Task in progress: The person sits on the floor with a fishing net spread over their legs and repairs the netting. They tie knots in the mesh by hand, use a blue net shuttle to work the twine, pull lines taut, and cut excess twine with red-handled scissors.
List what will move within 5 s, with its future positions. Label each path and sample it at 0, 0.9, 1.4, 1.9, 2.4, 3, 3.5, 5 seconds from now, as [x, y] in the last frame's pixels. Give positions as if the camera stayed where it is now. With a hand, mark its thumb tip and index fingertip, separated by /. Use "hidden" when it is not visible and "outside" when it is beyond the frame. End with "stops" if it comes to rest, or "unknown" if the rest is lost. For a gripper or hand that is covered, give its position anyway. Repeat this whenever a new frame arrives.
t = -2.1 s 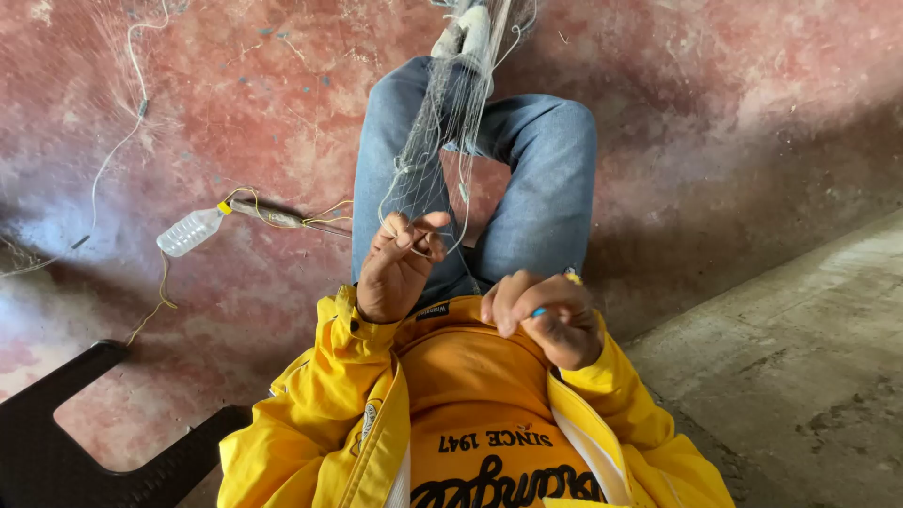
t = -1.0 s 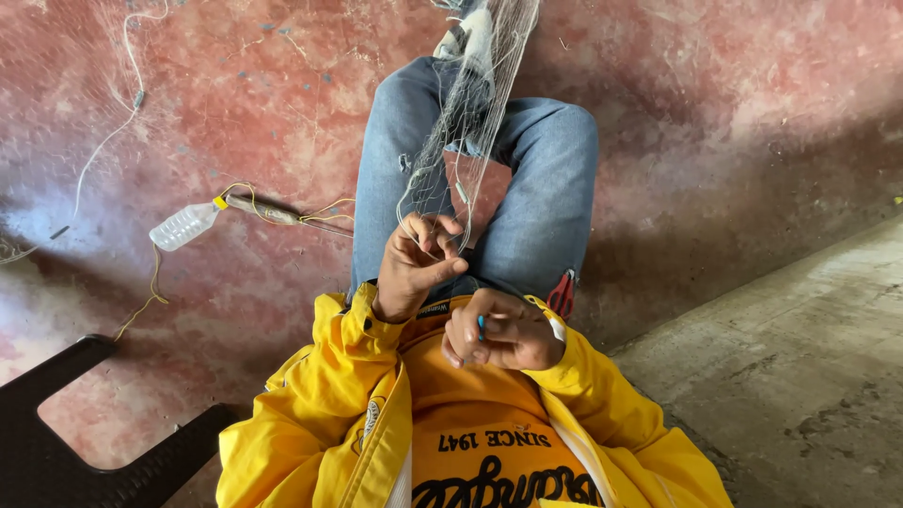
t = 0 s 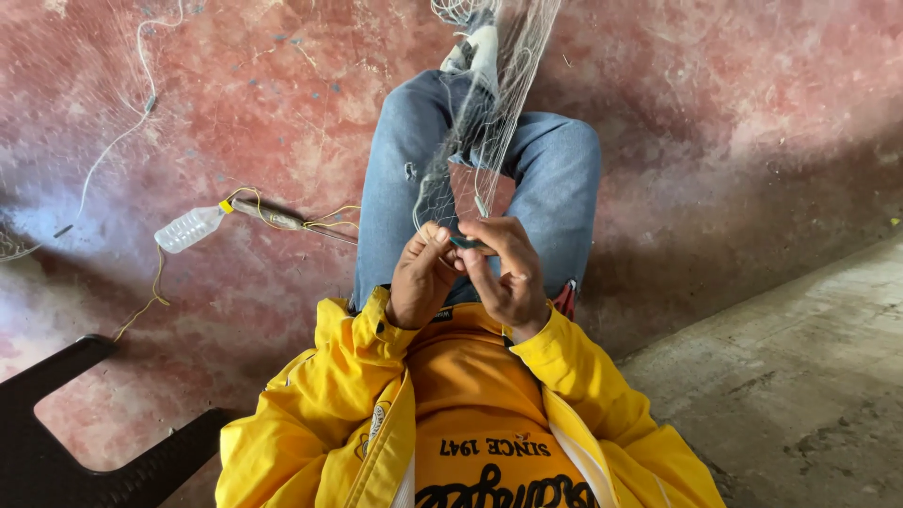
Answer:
fishing net with white edge line: [477, 120] [464, 123] [469, 125] [453, 125] [452, 124] [451, 129] [461, 123] [461, 110]
blue net shuttle: [467, 241] [563, 369] [555, 400] [464, 240] [457, 230] [518, 272] [456, 233] [443, 259]
left hand: [443, 232]/[443, 245] [456, 238]/[418, 252] [466, 249]/[427, 257] [432, 220]/[413, 257] [434, 217]/[416, 254] [441, 215]/[421, 255] [447, 224]/[424, 258] [438, 232]/[443, 230]
right hand: [473, 247]/[463, 227] [552, 381]/[534, 377] [543, 405]/[511, 390] [478, 240]/[467, 229] [472, 232]/[458, 221] [519, 271]/[508, 272] [468, 236]/[456, 223] [445, 264]/[442, 251]

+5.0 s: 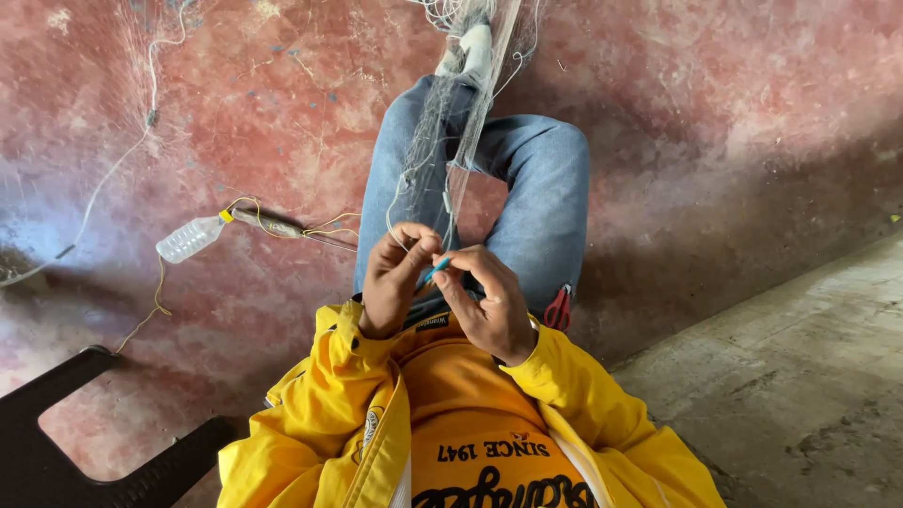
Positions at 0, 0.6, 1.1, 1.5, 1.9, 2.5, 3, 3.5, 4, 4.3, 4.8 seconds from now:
fishing net with white edge line: [451, 124] [436, 110] [435, 119] [419, 125] [411, 127] [433, 123] [435, 113] [438, 117] [435, 126] [432, 128] [415, 124]
blue net shuttle: [436, 270] [386, 259] [382, 258] [395, 263] [391, 258] [405, 265] [408, 259] [415, 258] [423, 256] [421, 254] [350, 247]
red-handled scissors: [559, 306] [552, 298] [550, 295] [553, 298] [549, 315] [517, 291] [458, 246] [464, 244] [463, 244] [463, 245] [563, 306]
left hand: [431, 243]/[437, 241] [385, 221]/[391, 221] [379, 217]/[386, 215] [397, 223]/[401, 221] [393, 219]/[397, 220] [409, 226]/[415, 228] [410, 224]/[416, 226] [417, 222]/[423, 225] [418, 224]/[421, 229] [418, 222]/[422, 227] [348, 210]/[351, 212]
right hand: [438, 275]/[435, 262] [531, 276]/[535, 259] [544, 311]/[558, 286] [548, 320]/[556, 301] [542, 341]/[559, 313] [507, 305]/[508, 274] [475, 253]/[467, 229] [482, 248]/[472, 224] [479, 247]/[471, 224] [478, 253]/[469, 230] [562, 328]/[558, 290]

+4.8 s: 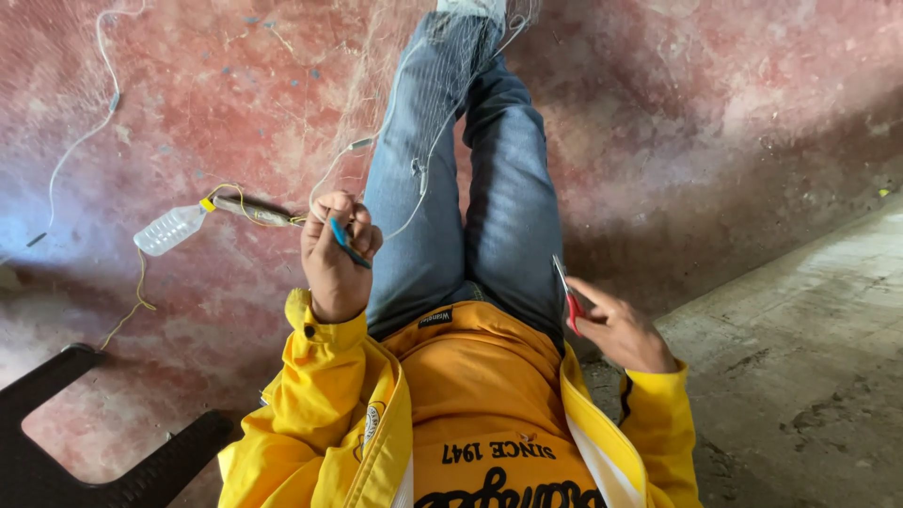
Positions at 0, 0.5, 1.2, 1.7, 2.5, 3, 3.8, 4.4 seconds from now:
fishing net with white edge line: [412, 106] [383, 90] [373, 42] [400, 3] outside [474, 1] [461, 49] [489, 59]
blue net shuttle: [346, 241] [285, 251] [237, 259] [288, 215] [411, 169] [481, 179] [468, 148] [544, 224]
red-handled scissors: [569, 296] [557, 291] [548, 313] [550, 301] [593, 296] stops
left hand: [342, 202]/[345, 204] [278, 208]/[290, 205] [233, 214]/[254, 208] [297, 172]/[305, 169] [424, 137]/[421, 143] [394, 150]/[407, 155] [273, 202]/[304, 183] [328, 136]/[335, 133]
right hand: [568, 318]/[562, 279] [554, 306]/[557, 265] [538, 327]/[560, 300] [554, 302]/[569, 278] [409, 171]/[423, 140] [490, 164]/[474, 174] [443, 155]/[457, 159] [536, 205]/[547, 203]

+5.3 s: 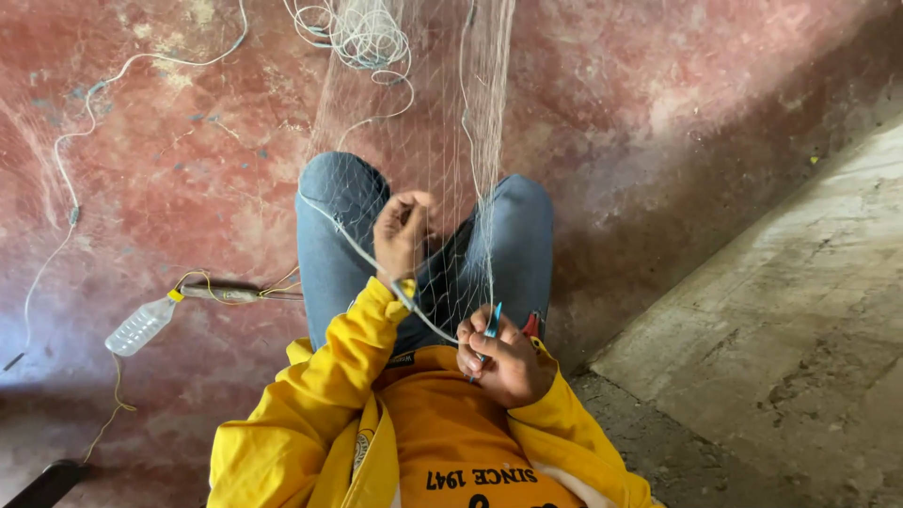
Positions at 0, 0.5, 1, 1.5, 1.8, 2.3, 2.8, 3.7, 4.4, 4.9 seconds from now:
fishing net with white edge line: [412, 148] [398, 146] [342, 160] [341, 163] [346, 169] [350, 167] [344, 172] [342, 180] stops
blue net shuttle: [490, 332] [490, 319] [505, 302] [541, 327] [540, 335] [539, 333] [541, 363] [459, 372] [447, 348] [450, 342]
red-handled scissors: [533, 325] [533, 325] [528, 330] [522, 336] [522, 336] [525, 340] [529, 349] [438, 355] [420, 335] [422, 329]
left hand: [425, 196]/[423, 197] [293, 256]/[382, 217] [249, 273]/[335, 285] [252, 265]/[328, 274] [259, 265]/[336, 278] [270, 259]/[341, 276] [259, 260]/[332, 274] [273, 275]/[350, 291] [285, 282]/[365, 295] [287, 279]/[363, 295]
right hand: [471, 338]/[480, 327] [470, 324]/[479, 313] [478, 309]/[482, 300] [521, 340]/[540, 323] [518, 349]/[538, 328] [519, 351]/[538, 332] [520, 379]/[528, 355] [445, 406]/[428, 368] [423, 376]/[409, 338] [430, 368]/[416, 327]

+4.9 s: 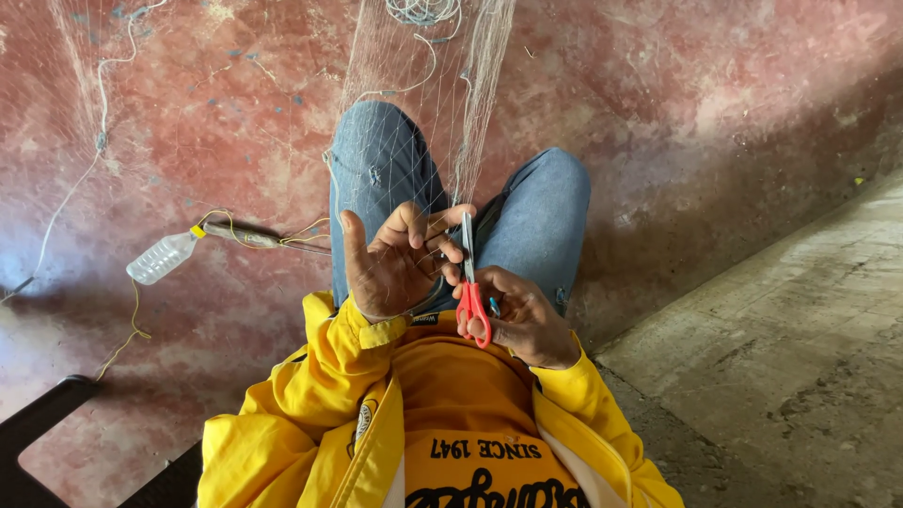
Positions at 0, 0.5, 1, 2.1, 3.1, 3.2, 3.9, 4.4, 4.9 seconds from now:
fishing net with white edge line: [412, 124] [414, 123] [414, 123] [416, 114] [434, 126] [433, 126] [427, 129] [395, 125] [410, 128]
blue net shuttle: [494, 305] [496, 299] [498, 298] [516, 292] hidden hidden hidden [581, 298] [519, 281]
red-handled scissors: [471, 286] [472, 281] [476, 280] [504, 277] [512, 239] [511, 239] [513, 237] [569, 279] [512, 264]
left hand: [342, 217]/[415, 244] [343, 216]/[414, 243] [346, 216]/[416, 242] [324, 212]/[401, 244] [369, 238]/[446, 263] [369, 242]/[444, 264] [367, 238]/[443, 265] [322, 199]/[377, 223] [349, 204]/[419, 236]
right hand: [471, 328]/[461, 285] [471, 316]/[460, 284] [477, 322]/[459, 293] [489, 311]/[492, 275] [520, 249]/[531, 223] [519, 248]/[530, 222] [521, 248]/[524, 224] [561, 301]/[579, 262] [491, 283]/[501, 253]

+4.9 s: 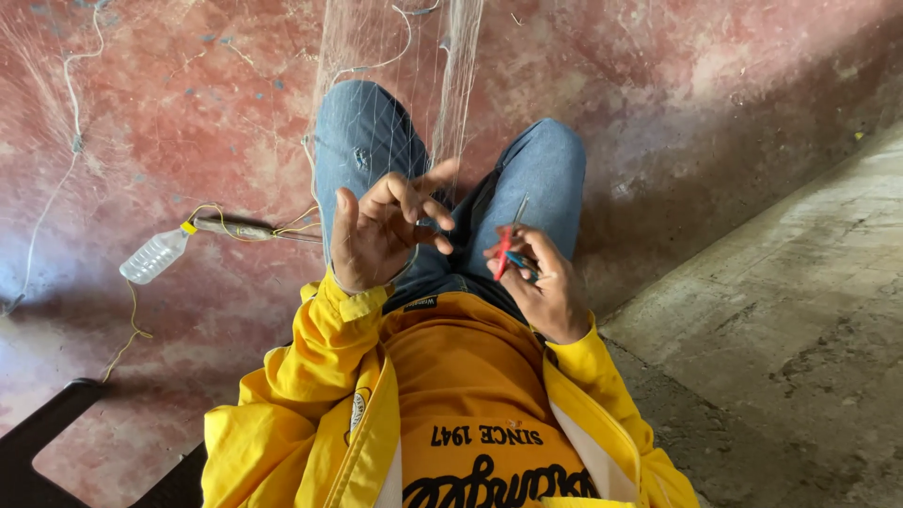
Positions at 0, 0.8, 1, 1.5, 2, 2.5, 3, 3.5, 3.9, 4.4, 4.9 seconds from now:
fishing net with white edge line: [392, 106] [385, 98] [386, 85] [366, 66] [358, 80] [387, 97] [396, 98] [400, 100] [400, 100] [398, 97] [370, 89]
blue net shuttle: [516, 260] [510, 261] [508, 262] [503, 263] [494, 291] [499, 291] [499, 284] [503, 279] [503, 274] [522, 277] [576, 303]
red-handled scissors: [508, 243] [496, 193] [452, 211] [487, 241] [469, 273] [466, 273] [466, 266] [468, 265] [466, 261] [494, 259] [559, 285]
left hand: [334, 190]/[410, 220] [336, 178]/[376, 207] [340, 171]/[393, 171] [313, 180]/[334, 180] [287, 190]/[320, 222] [334, 205]/[370, 233] [347, 203]/[379, 230] [365, 199]/[392, 231] [375, 200]/[396, 231] [365, 192]/[394, 221] [338, 177]/[354, 188]
right hand: [488, 263]/[496, 232] [466, 227]/[466, 179] [438, 252]/[429, 206] [471, 278]/[467, 232] [461, 316]/[449, 269] [486, 326]/[447, 291] [476, 312]/[445, 276] [480, 311]/[452, 274] [475, 304]/[452, 271] [500, 310]/[470, 267] [555, 305]/[564, 273]

